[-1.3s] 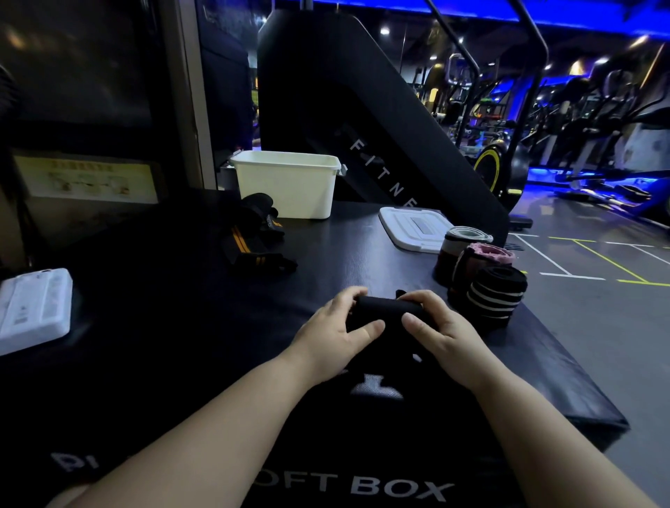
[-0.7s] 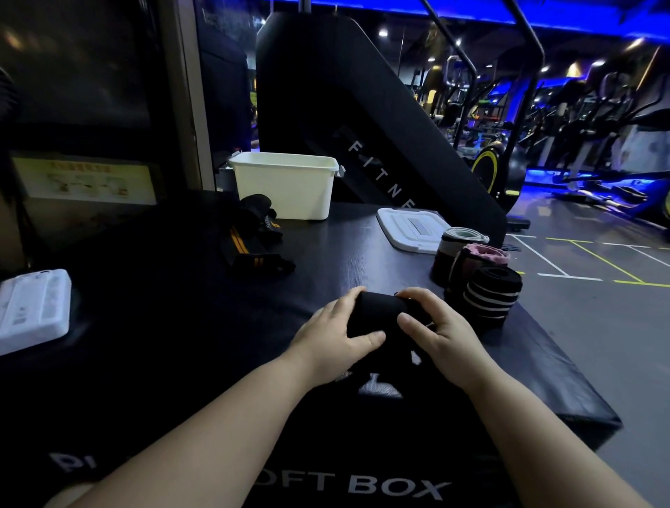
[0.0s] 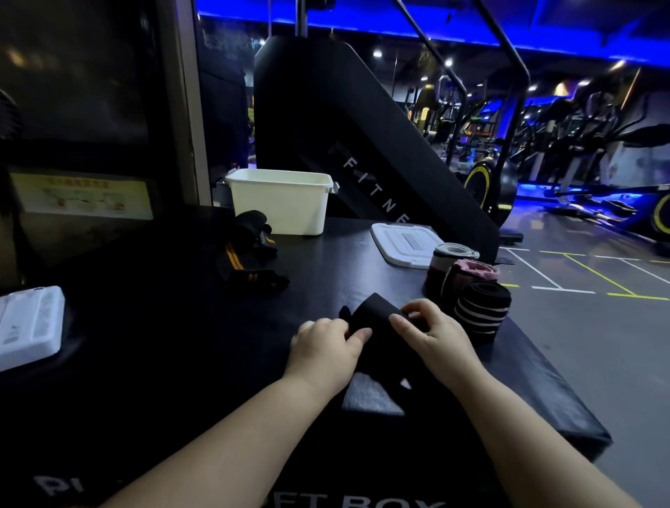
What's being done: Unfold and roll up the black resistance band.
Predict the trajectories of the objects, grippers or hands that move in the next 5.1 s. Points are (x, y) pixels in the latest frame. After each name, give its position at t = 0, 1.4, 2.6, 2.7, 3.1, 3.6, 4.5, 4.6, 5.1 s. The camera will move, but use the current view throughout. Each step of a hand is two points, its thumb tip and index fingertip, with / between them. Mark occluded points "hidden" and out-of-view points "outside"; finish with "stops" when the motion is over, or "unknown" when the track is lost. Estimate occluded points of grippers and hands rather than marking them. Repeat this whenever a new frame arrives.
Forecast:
black resistance band: (381, 323) (348, 272) (351, 281) (351, 280) (346, 273) (342, 271) (348, 278) (348, 277) (344, 274)
left hand: (366, 324)/(344, 343) (361, 285)/(349, 255) (354, 296)/(356, 266) (355, 293)/(355, 265) (355, 280)/(348, 261) (359, 277)/(346, 244) (359, 296)/(356, 262) (359, 295)/(354, 263) (358, 280)/(348, 261)
right hand: (391, 318)/(398, 317) (364, 257)/(368, 250) (379, 247)/(380, 257) (377, 252)/(378, 262) (369, 259)/(370, 271) (362, 262)/(361, 273) (359, 283)/(367, 282) (357, 281)/(368, 283) (356, 267)/(367, 270)

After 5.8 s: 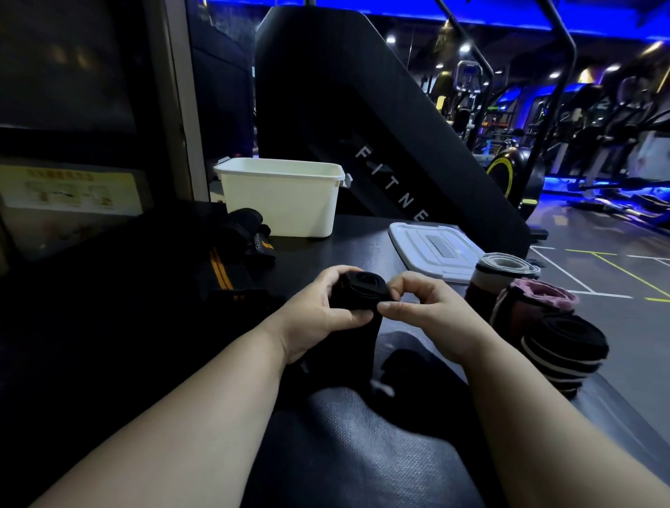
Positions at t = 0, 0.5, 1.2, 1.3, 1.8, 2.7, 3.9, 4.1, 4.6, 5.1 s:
black resistance band: (357, 301) (355, 299) (355, 299) (354, 298) (356, 298) (354, 298) (370, 303) (373, 303) (373, 299) (363, 309)
left hand: (370, 320)/(367, 278) (374, 313)/(359, 273) (365, 302)/(360, 272) (365, 303)/(362, 271) (368, 304)/(365, 269) (370, 309)/(365, 269) (345, 277)/(365, 273) (349, 282)/(367, 269) (349, 274)/(363, 271) (364, 278)/(343, 251)
right hand: (378, 308)/(394, 306) (376, 302)/(387, 306) (377, 299)/(396, 297) (382, 296)/(393, 291) (379, 292)/(384, 289) (374, 306)/(381, 307) (364, 319)/(377, 285) (373, 324)/(377, 280) (364, 313)/(375, 290) (359, 343)/(366, 293)

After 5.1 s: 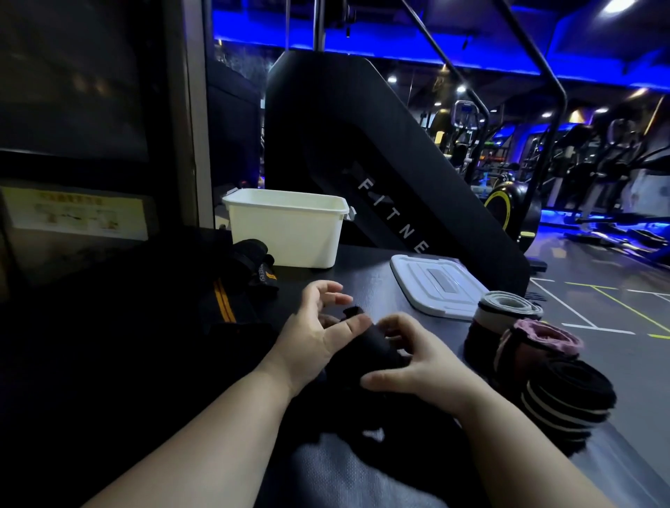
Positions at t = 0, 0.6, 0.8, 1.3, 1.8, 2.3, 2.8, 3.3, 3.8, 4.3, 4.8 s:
black resistance band: (367, 348) (379, 339) (386, 343) (390, 343) (387, 345) (388, 341) (384, 344) (383, 338) stops
left hand: (369, 317)/(348, 288) (358, 314)/(365, 316) (359, 318)/(368, 316) (348, 312)/(350, 317) (348, 315)/(339, 315) (355, 319)/(348, 320) (355, 323)/(355, 327) (358, 325)/(354, 331) (361, 325)/(360, 330) (360, 324)/(361, 329) (357, 323)/(355, 327)
right hand: (364, 384)/(371, 331) (378, 380)/(371, 316) (370, 383)/(371, 320) (376, 380)/(378, 316) (382, 374)/(375, 327) (368, 346)/(398, 334) (387, 380)/(374, 326) (359, 355)/(387, 333) (377, 363)/(372, 318) (384, 373)/(371, 319) (375, 355)/(374, 318)

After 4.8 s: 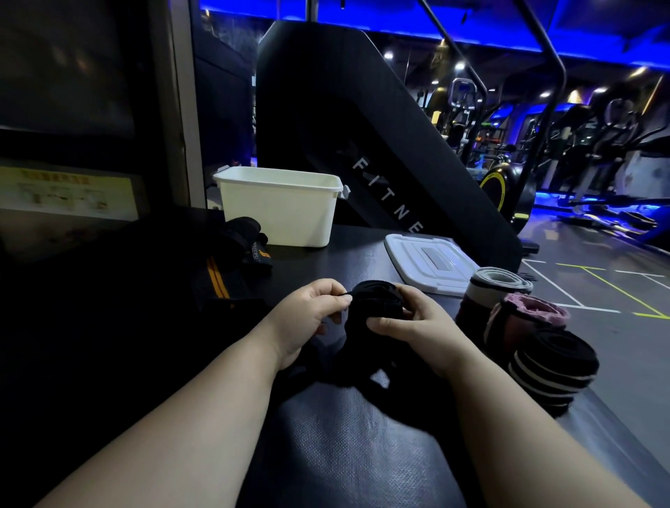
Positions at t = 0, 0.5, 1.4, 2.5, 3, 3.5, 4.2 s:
black resistance band: (375, 311) (378, 306) (372, 306) (355, 310) (348, 311) stops
left hand: (350, 298)/(348, 301) (361, 304)/(355, 306) (363, 304)/(358, 301) (364, 299)/(357, 271) (366, 310)/(350, 279) (369, 310)/(358, 282) (359, 307)/(359, 286)
right hand: (368, 328)/(368, 294) (363, 319)/(377, 291) (366, 307)/(375, 289) (362, 317)/(378, 292) (371, 303)/(375, 308) (376, 299)/(372, 305) (378, 306)/(374, 300)

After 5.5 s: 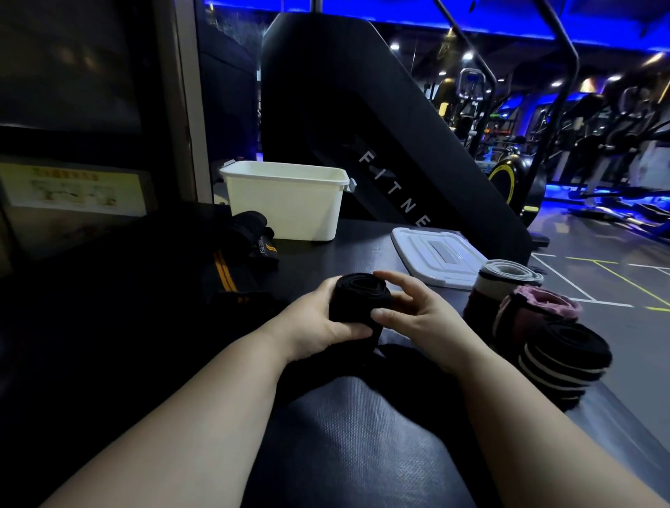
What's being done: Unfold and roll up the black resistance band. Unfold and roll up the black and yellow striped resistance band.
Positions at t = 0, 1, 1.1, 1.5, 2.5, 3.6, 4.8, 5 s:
black resistance band: (358, 304) (364, 302) (363, 302) (374, 313) (602, 414) (588, 402) stops
black and yellow striped resistance band: (232, 285) (232, 285) (232, 285) (232, 285) (232, 285) (232, 285) (273, 307) (292, 319)
left hand: (368, 332)/(359, 280) (363, 320)/(361, 289) (365, 320)/(360, 288) (372, 334)/(365, 298) (609, 463)/(588, 403) (538, 411)/(500, 384) (280, 307)/(274, 303) (277, 306)/(271, 304)
right hand: (371, 316)/(370, 274) (371, 332)/(368, 296) (370, 331)/(368, 296) (376, 343)/(375, 308) (613, 461)/(635, 405) (617, 427)/(663, 436) (287, 312)/(305, 309) (312, 317)/(322, 309)

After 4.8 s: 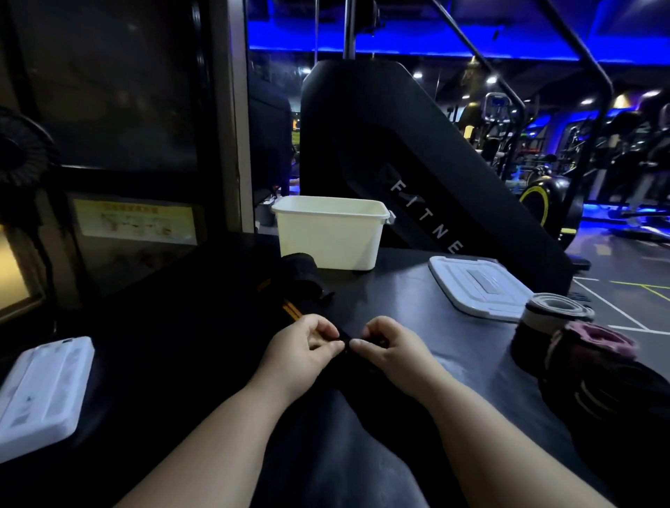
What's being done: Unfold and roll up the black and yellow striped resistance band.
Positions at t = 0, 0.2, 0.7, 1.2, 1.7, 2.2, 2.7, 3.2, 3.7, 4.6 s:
black and yellow striped resistance band: (330, 337) (349, 349) (372, 356) (356, 347) (392, 353) (399, 358) (410, 361) (395, 367) (404, 332) (408, 392)
black and yellow striped resistance band: (298, 279) (298, 279) (320, 295) (327, 305) (344, 320) (333, 317) (315, 320) (336, 333) (328, 336) (328, 336)
left hand: (341, 339)/(336, 335) (339, 338)/(334, 336) (314, 322)/(305, 312) (330, 329)/(322, 308) (348, 329)/(333, 283) (329, 320)/(313, 305) (299, 310)/(276, 298) (324, 336)/(322, 304) (344, 331)/(346, 324) (394, 358)/(387, 371)
right hand: (347, 344)/(363, 340) (370, 349)/(379, 341) (431, 362)/(417, 343) (353, 357)/(375, 318) (395, 356)/(387, 337) (406, 335)/(392, 333) (424, 324)/(428, 331) (392, 324)/(397, 323) (403, 321)/(406, 326) (420, 363)/(429, 366)

